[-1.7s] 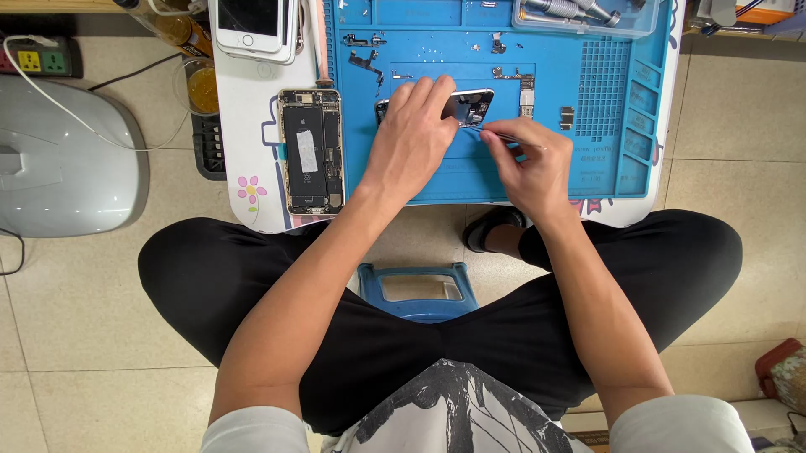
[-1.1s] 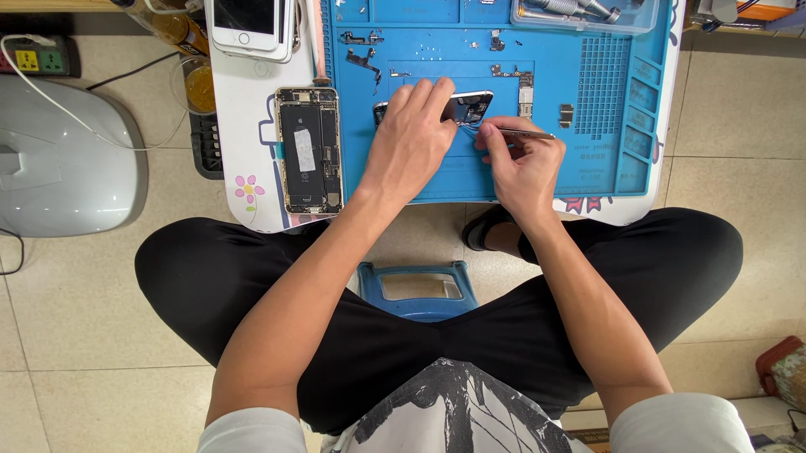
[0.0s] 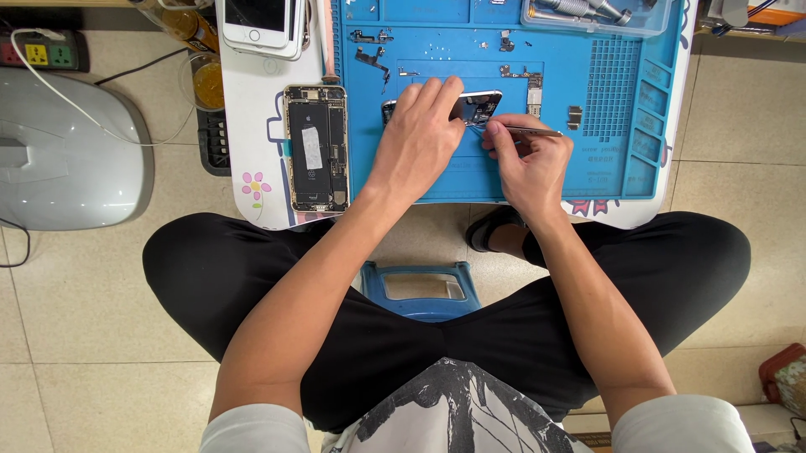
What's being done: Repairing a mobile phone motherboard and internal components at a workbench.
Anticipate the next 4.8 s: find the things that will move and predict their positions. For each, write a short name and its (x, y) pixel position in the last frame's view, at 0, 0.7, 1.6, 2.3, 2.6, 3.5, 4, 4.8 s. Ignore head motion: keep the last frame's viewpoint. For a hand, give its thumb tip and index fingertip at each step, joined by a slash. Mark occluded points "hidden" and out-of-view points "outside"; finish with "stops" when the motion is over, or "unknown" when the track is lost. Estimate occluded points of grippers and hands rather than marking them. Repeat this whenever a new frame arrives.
right hand: (491, 126)/(488, 121) (490, 125)/(487, 122) (490, 124)/(488, 121) (492, 121)/(487, 124) (487, 121)/(485, 124) (506, 116)/(498, 122) (502, 113)/(497, 117) (496, 116)/(493, 114)

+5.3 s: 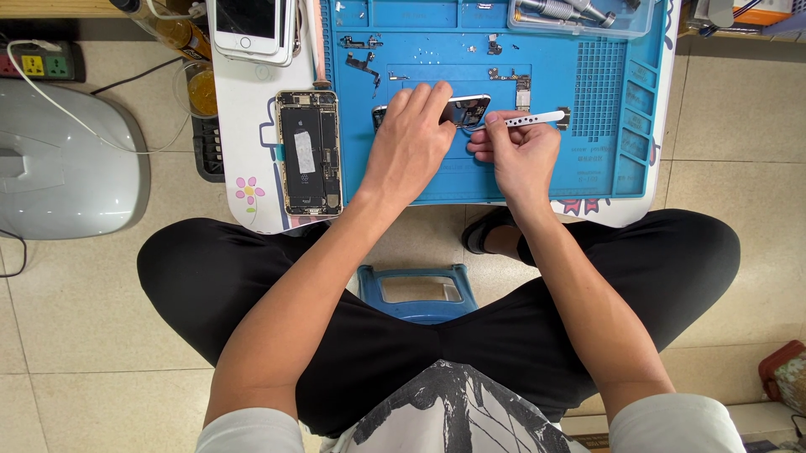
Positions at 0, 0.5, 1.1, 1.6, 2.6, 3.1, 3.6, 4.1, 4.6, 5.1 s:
perforated metal tweezers: (519, 121) (518, 121) (517, 120) (518, 121) (504, 137) (498, 141) stops
right hand: (489, 116)/(487, 117) (487, 117)/(485, 117) (486, 115)/(484, 116) (488, 116)/(485, 116) (478, 131)/(477, 126) (477, 138)/(476, 130) stops

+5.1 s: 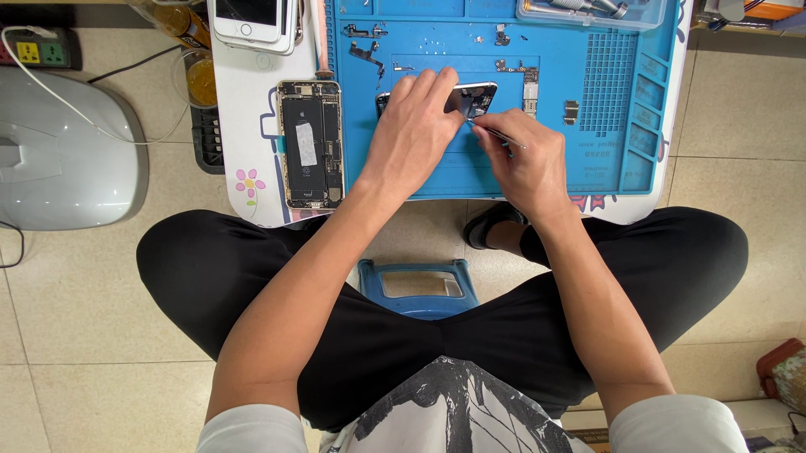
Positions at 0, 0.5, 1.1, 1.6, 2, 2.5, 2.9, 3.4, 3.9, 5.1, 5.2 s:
perforated metal tweezers: (499, 135) (505, 129) (508, 130) (650, 93) (627, 113) (612, 127) stops
silver precision screwdriver: (602, 4) (602, 4) (602, 4) (602, 4) (602, 4) (602, 4) outside (589, 89) (539, 89) (512, 76) (512, 77)
left hand: (448, 115)/(444, 120) (452, 115)/(446, 122) (441, 111)/(434, 126) (437, 114)/(433, 130) (436, 97)/(433, 121) (433, 116)/(432, 127) (436, 114)/(434, 130) (436, 98)/(433, 122) stops
right hand: (479, 132)/(476, 124) (484, 129)/(484, 120) (484, 129)/(485, 120) (628, 81)/(644, 43) (616, 123)/(632, 94) (621, 15)/(620, 11) outside (571, 83)/(576, 89) (519, 91)/(526, 93) (486, 82)/(493, 83) (487, 81)/(494, 84)

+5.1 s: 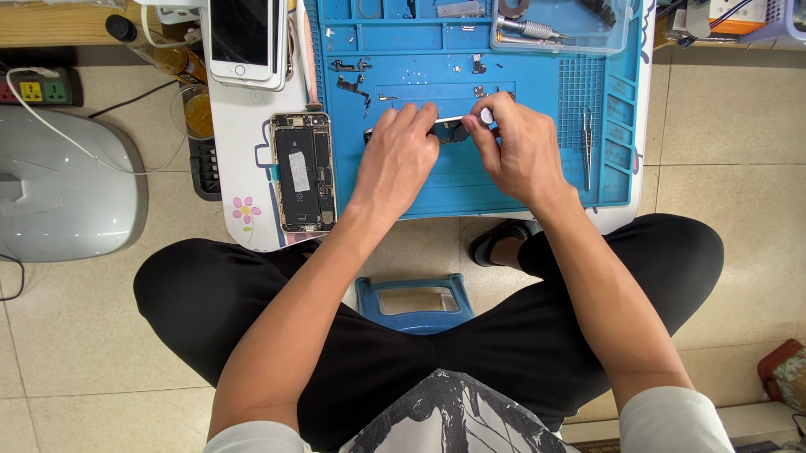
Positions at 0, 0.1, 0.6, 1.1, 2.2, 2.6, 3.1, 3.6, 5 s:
silver precision screwdriver: (481, 120) (481, 120) (478, 120) (477, 121) (461, 127) (443, 135) stops
left hand: (420, 126)/(421, 146) (420, 127)/(421, 147) (420, 126)/(421, 147) (421, 124)/(420, 146) (423, 139)/(422, 150) (429, 137)/(429, 144) (432, 138)/(427, 144) (424, 142)/(424, 148) (431, 141)/(422, 146)
right hand: (467, 114)/(474, 114) (467, 113)/(474, 115) (466, 113)/(474, 115) (465, 116)/(473, 115) (453, 120)/(465, 120) (450, 114)/(453, 108) (444, 102)/(455, 102) (445, 101)/(458, 103) (451, 102)/(452, 101)

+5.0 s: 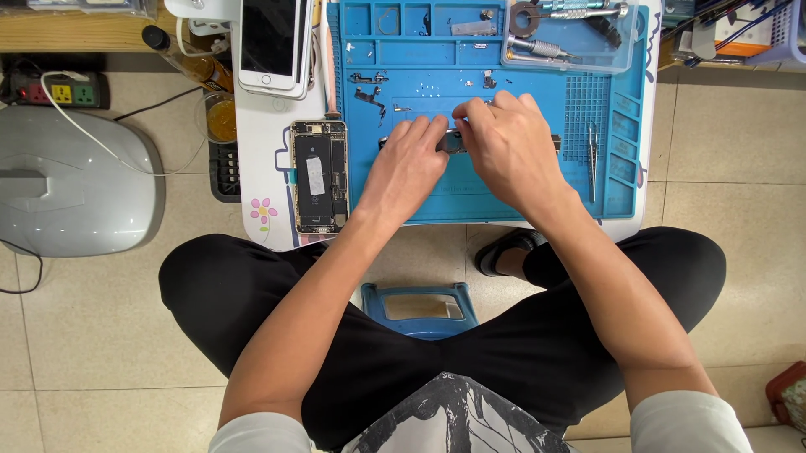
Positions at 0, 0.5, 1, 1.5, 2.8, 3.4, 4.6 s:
silver precision screwdriver: (453, 140) (450, 138) (455, 137) (453, 137) (502, 137) (551, 36) (498, 51)
left hand: (440, 152)/(432, 157) (430, 156)/(431, 158) (432, 157)/(431, 163) (431, 155)/(431, 163) (429, 155)/(427, 163) (439, 154)/(441, 159) (440, 143)/(454, 129)
right hand: (461, 115)/(462, 115) (452, 124)/(450, 112) (467, 115)/(466, 101) (462, 127)/(455, 112) (484, 142)/(490, 135) (542, 33)/(539, 33) (491, 51)/(492, 41)

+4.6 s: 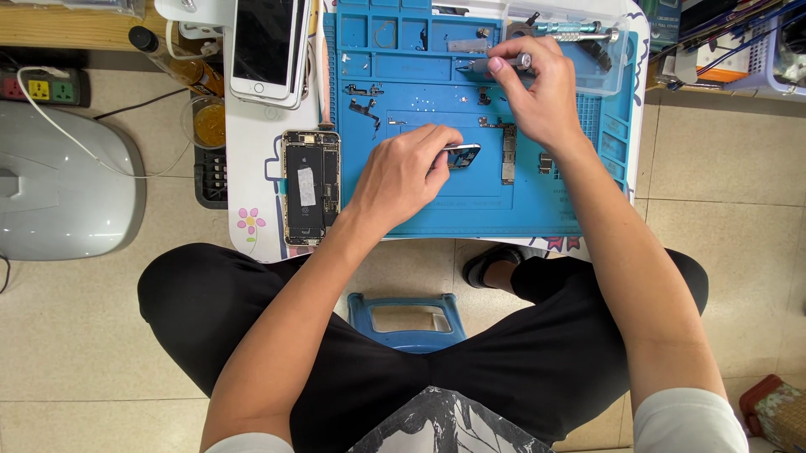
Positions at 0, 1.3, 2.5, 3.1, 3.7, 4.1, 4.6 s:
silver precision screwdriver: (499, 64) (534, 69) (528, 83) (527, 83) (525, 83) (525, 83) (544, 71)
left hand: (440, 154)/(455, 140) (452, 142)/(452, 130) (455, 162)/(458, 143) stops
right hand: (492, 64)/(493, 54) (543, 57)/(529, 58) (509, 81)/(515, 81) (506, 80)/(513, 82) (504, 80)/(511, 81) (504, 81)/(510, 81) (524, 67)/(527, 67)

